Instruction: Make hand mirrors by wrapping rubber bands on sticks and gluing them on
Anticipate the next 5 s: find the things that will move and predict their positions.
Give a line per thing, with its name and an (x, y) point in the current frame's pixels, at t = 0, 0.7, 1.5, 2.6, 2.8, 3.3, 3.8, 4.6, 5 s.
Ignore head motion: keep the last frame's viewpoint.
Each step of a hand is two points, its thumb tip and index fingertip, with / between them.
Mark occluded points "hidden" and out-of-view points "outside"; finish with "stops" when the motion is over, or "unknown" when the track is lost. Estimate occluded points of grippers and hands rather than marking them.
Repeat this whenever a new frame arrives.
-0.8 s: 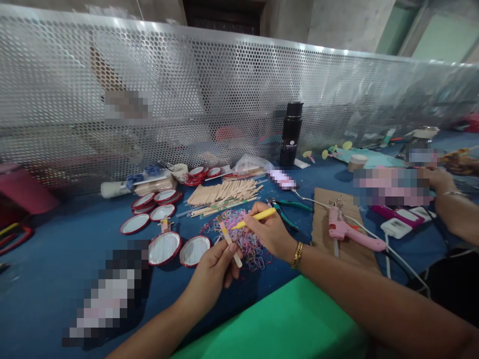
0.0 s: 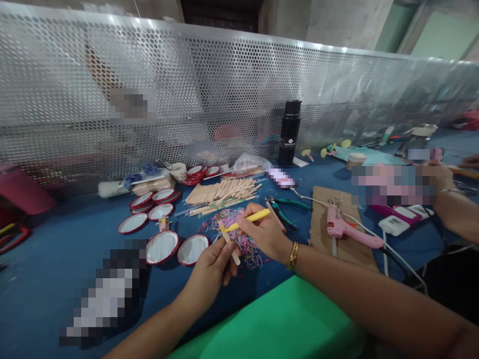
yellow marker pen: (250, 219) (249, 219) (251, 219) (250, 219) (252, 218) (251, 227) stops
left hand: (240, 241)/(238, 257) (240, 240)/(238, 257) (240, 240)/(238, 258) (240, 240)/(238, 258) (240, 240)/(238, 259) (241, 246)/(240, 260) (242, 244)/(240, 267) (240, 245)/(242, 262) (241, 243)/(241, 261)
right hand: (238, 219)/(245, 224) (237, 221)/(244, 225) (238, 219)/(246, 224) (238, 220)/(243, 224) (239, 218)/(246, 224) (232, 241)/(232, 224) (232, 237)/(233, 223) (240, 229)/(244, 233) (241, 227)/(245, 232)

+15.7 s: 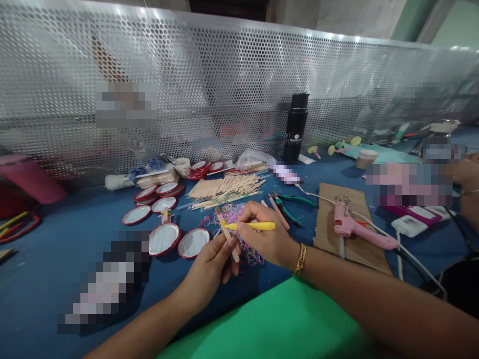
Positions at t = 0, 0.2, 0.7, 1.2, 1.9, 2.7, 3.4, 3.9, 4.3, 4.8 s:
right hand: (241, 226)/(245, 229) (242, 225)/(246, 228) (241, 226)/(245, 229) (240, 223)/(241, 217) (240, 218)/(247, 227) (240, 218)/(248, 226) (241, 218)/(246, 227) (239, 220)/(245, 228) (241, 218)/(249, 226) (242, 223)/(238, 220)

